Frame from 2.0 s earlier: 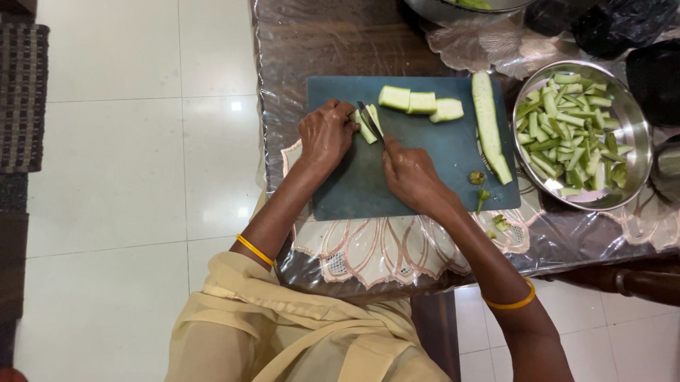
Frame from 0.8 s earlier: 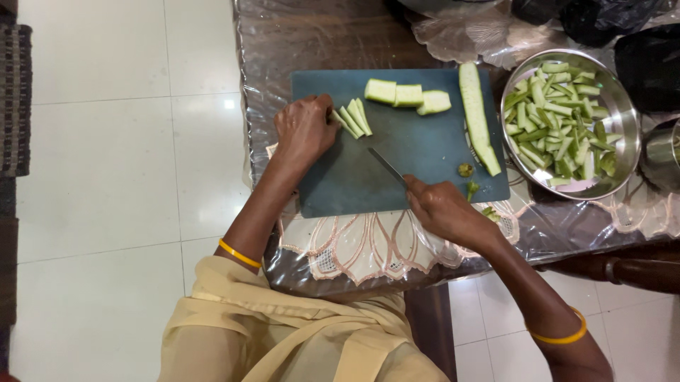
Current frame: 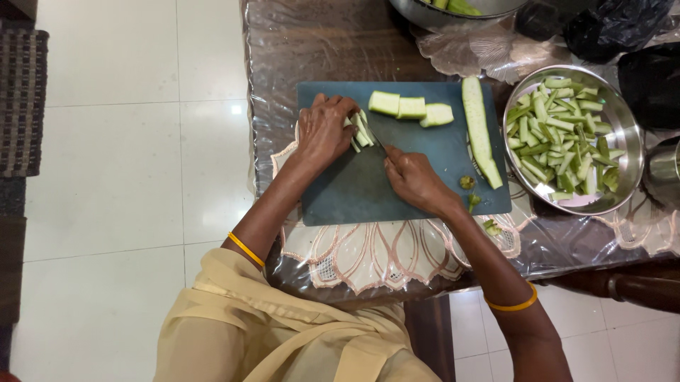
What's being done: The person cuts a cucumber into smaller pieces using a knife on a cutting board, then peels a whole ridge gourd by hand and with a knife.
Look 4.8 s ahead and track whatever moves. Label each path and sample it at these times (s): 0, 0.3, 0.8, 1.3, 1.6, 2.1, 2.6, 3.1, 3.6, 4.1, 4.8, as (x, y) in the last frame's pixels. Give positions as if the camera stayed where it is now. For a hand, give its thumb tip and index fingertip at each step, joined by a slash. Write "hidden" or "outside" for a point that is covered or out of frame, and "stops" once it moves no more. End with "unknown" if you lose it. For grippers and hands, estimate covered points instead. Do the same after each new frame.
orange-handled knife: (386, 153) (398, 167) (420, 167) (348, 168) (369, 162) (372, 161) (378, 159) (366, 152) (363, 144) (387, 181) (354, 142)
cucumber piece cut into thin strips: (360, 131) (362, 131) (366, 129) (362, 132) (367, 134) (376, 127) stops
pale green cucumber chunk: (384, 103) (384, 103) (384, 103) (388, 100) (385, 94) (340, 127) stops
left hand: (353, 130)/(354, 113) (354, 127)/(351, 114) (352, 131)/(351, 124) (375, 99)/(383, 70) (368, 100)/(378, 84) (353, 139)/(332, 111) (343, 146)/(327, 124) (348, 142)/(336, 120) (347, 141)/(335, 118) (345, 139)/(333, 118) (344, 143)/(331, 122)
right hand: (386, 161)/(381, 143) (403, 184)/(403, 172) (422, 180)/(417, 168) (353, 180)/(351, 164) (371, 175)/(372, 164) (375, 176)/(375, 164) (380, 170)/(381, 154) (368, 163)/(368, 148) (364, 154)/(363, 143) (393, 197)/(394, 181) (355, 152)/(358, 147)

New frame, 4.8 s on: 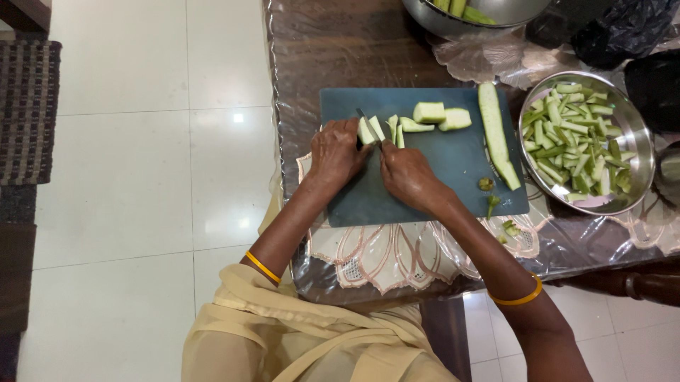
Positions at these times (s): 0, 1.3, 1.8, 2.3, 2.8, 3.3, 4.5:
orange-handled knife: (380, 145) (389, 150) (395, 167) (397, 169) (384, 154) (400, 178) (447, 156)
pale green cucumber chunk: (368, 131) (371, 132) (374, 131) (374, 136) (373, 133) (376, 132) (407, 120)
pale green cucumber chunk: (428, 112) (428, 112) (428, 112) (428, 112) (428, 112) (428, 112) (394, 97)
left hand: (368, 147)/(356, 127) (368, 152)/(357, 133) (370, 151)/(360, 130) (369, 155)/(359, 130) (366, 152)/(358, 135) (367, 151)/(359, 132) (396, 116)/(395, 80)
right hand: (382, 156)/(383, 151) (389, 159)/(390, 145) (397, 182)/(395, 170) (400, 181)/(398, 168) (385, 165)/(387, 158) (407, 194)/(406, 179) (446, 162)/(442, 150)

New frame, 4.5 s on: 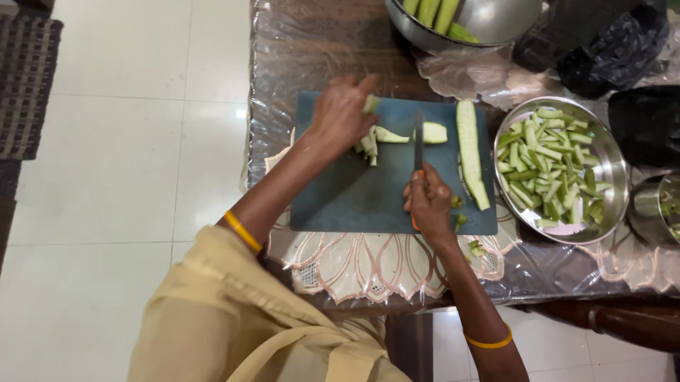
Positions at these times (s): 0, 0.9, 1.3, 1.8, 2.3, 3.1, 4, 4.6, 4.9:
orange-handled knife: (419, 168) (370, 177) (358, 169) (359, 164) (360, 152) (383, 186) (356, 154) (362, 160) (354, 150)
pale green cucumber chunk: (370, 104) (324, 145) (336, 139) (335, 136) (341, 131) stops
left hand: (371, 123)/(371, 88) (329, 166)/(311, 123) (342, 157)/(326, 134) (341, 151)/(325, 127) (343, 146)/(329, 126) (343, 147)/(332, 124) (342, 149)/(331, 125) stops
right hand: (416, 174)/(414, 161) (372, 186)/(373, 173) (357, 178)/(358, 168) (358, 172)/(360, 167) (359, 160)/(363, 159) (385, 202)/(386, 192) (357, 163)/(362, 161) (360, 170)/(365, 168) (352, 158)/(357, 159)

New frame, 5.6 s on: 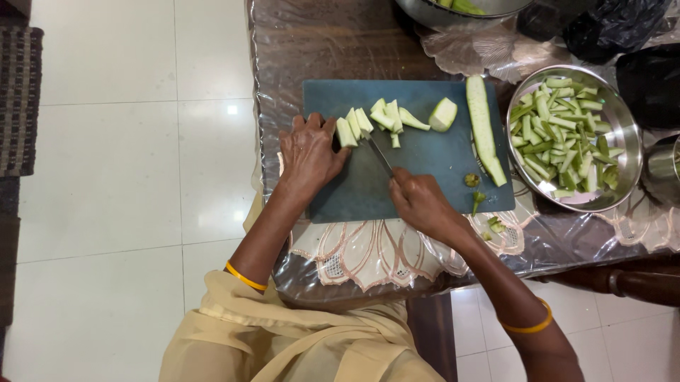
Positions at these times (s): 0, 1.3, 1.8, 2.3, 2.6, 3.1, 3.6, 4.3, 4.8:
orange-handled knife: (391, 173) (370, 154) (360, 148) (389, 182) (411, 150) (475, 124) (488, 126) (377, 163) (380, 161)
pale green cucumber chunk: (351, 128) (352, 127) (354, 127) (354, 125) (362, 121) (351, 128) (351, 128) (361, 123) (383, 113)
tapered cucumber end chunk: (443, 115) (443, 115) (443, 115) (443, 115) (443, 115) (443, 116) (460, 109) (332, 137) (334, 136)
left hand: (348, 153)/(335, 119) (348, 147)/(335, 126) (346, 148)/(335, 129) (342, 144)/(333, 126) (345, 135)/(345, 113) (432, 119)/(436, 101) (443, 127)/(459, 106) (330, 135)/(324, 117) (337, 156)/(324, 112)
right hand: (391, 184)/(391, 177) (370, 160)/(376, 165) (360, 153)/(367, 160) (391, 196)/(395, 195) (411, 166)/(403, 167) (469, 131)/(462, 122) (483, 129)/(472, 130) (378, 171)/(377, 175) (382, 172)/(380, 179)

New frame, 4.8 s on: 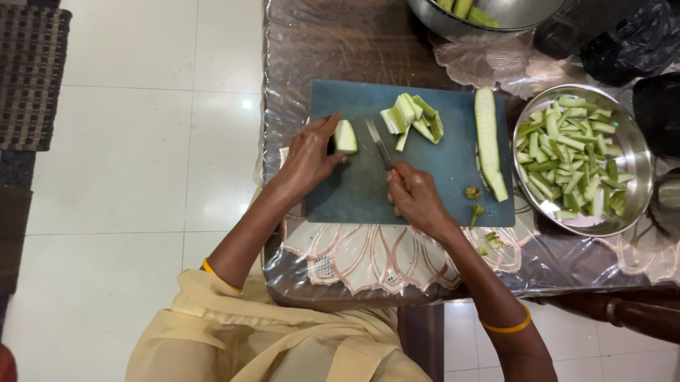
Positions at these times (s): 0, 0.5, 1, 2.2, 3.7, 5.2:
orange-handled knife: (389, 166) (375, 162) (373, 153) (367, 149) (365, 149) (371, 156)
left hand: (346, 158)/(337, 113) (353, 156)/(338, 123) (356, 151)/(343, 121) (351, 150)/(337, 123) (351, 153)/(335, 127) (346, 150)/(335, 120)
right hand: (390, 177)/(387, 184) (376, 169)/(380, 175) (373, 160)/(379, 166) (367, 156)/(374, 168) (363, 157)/(366, 169) (370, 163)/(375, 175)

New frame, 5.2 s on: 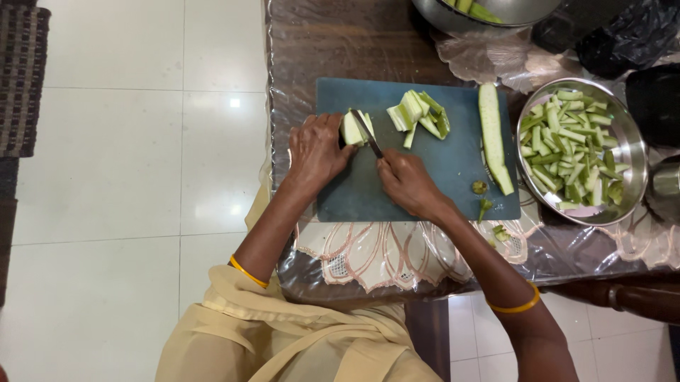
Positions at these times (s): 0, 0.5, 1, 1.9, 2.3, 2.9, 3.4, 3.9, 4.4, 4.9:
orange-handled knife: (379, 155) (369, 146) (396, 183) (368, 153) (392, 185) (379, 170) (390, 174) (375, 168) (364, 157) (364, 159)
left hand: (353, 149)/(341, 119) (353, 150)/(342, 121) (355, 153)/(341, 128) (351, 152)/(338, 128) (351, 151)/(340, 125) (356, 144)/(340, 126) (349, 135)/(338, 129) (340, 135)/(330, 135) (342, 137)/(333, 140) (347, 138)/(335, 142)
right hand: (379, 162)/(384, 174) (371, 154)/(376, 165) (394, 195)/(402, 208) (368, 157)/(368, 170) (391, 195)/(401, 200) (377, 179)/(382, 192) (388, 181)/(386, 190) (373, 172)/(370, 182) (361, 159)/(360, 170) (361, 161)/(359, 174)

